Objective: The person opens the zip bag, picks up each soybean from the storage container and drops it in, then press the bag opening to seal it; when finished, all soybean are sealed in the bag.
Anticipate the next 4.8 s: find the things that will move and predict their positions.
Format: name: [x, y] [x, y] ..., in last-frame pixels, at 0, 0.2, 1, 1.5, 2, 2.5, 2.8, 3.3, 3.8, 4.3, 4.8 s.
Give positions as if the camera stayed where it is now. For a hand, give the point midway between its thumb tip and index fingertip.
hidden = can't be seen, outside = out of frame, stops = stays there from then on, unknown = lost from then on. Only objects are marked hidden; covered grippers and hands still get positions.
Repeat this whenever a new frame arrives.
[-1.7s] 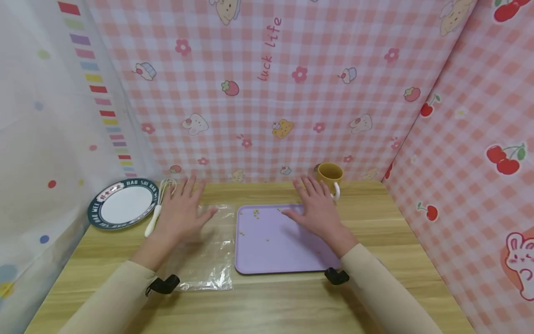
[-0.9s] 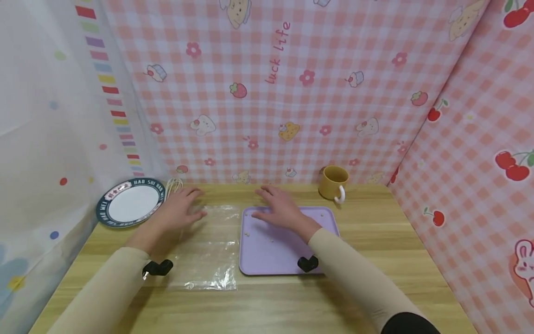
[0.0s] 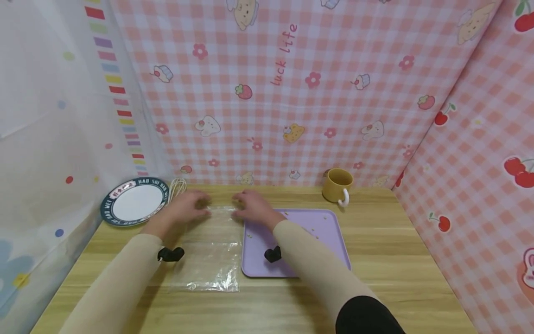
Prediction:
left hand: [212, 205] [215, 206] [214, 207] [211, 204] [211, 202] [208, 208] [206, 214] [211, 213] [211, 215] [217, 218] [223, 220]
right hand: [232, 204] [228, 207] [227, 209] [223, 203] [225, 202] [227, 211] [227, 216] [229, 217] [231, 217] [233, 212] [231, 221]

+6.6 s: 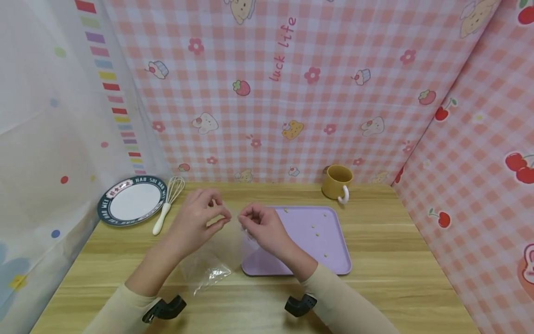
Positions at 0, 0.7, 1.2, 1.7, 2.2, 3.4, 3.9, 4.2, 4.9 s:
clear plastic zip bag: [213, 252] [217, 241] [216, 220] [226, 228] [224, 221] [229, 222] [230, 218] stops
left hand: [229, 216] [234, 216] [235, 218] [227, 212] [215, 203] [228, 210] stops
right hand: [240, 217] [238, 218] [238, 219] [245, 215] [253, 213] [243, 215] stops

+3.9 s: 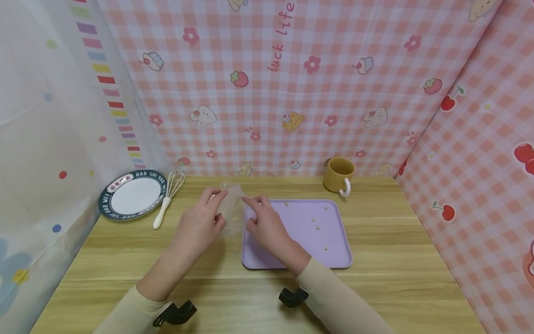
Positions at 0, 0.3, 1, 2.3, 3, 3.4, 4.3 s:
right hand: [246, 206] [247, 206] [244, 207] [287, 217] [315, 224] [314, 225] [308, 223]

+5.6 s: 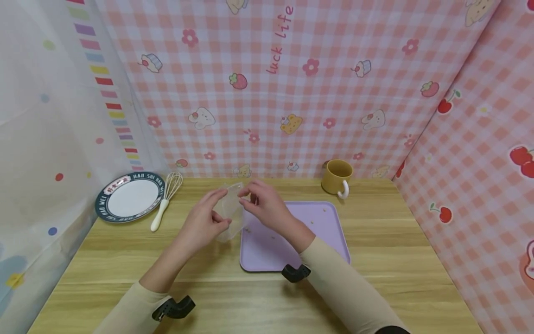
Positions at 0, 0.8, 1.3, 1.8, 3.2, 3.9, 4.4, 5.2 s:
small yellow soybean: [273, 238] [273, 238] [273, 238] [273, 238] [257, 210] [236, 198] hidden hidden
right hand: [240, 198] [252, 201] [267, 223] [273, 234] [257, 210] [238, 198] [239, 197] [275, 211]

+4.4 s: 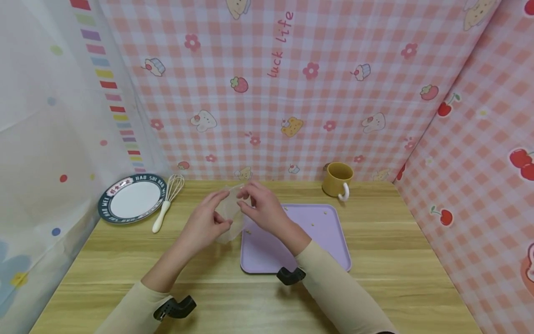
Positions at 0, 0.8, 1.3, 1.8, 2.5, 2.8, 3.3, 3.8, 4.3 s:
small yellow soybean: [313, 225] [313, 225] [313, 225] [313, 224] [312, 224] [309, 225] [298, 217] [271, 208] [245, 207]
right hand: [239, 199] [276, 212] [309, 223] [310, 223] [310, 223] [307, 224] [296, 216] [270, 208] [245, 206]

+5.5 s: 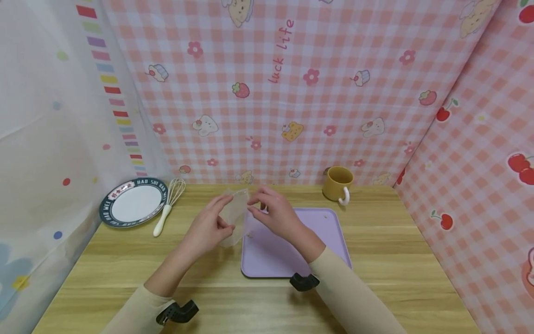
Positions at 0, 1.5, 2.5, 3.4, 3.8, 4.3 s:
small yellow soybean: [326, 257] [326, 257] [325, 256] [288, 230] [261, 215] [243, 210]
right hand: [249, 206] [323, 244] [321, 253] [287, 228] [261, 214] [244, 208]

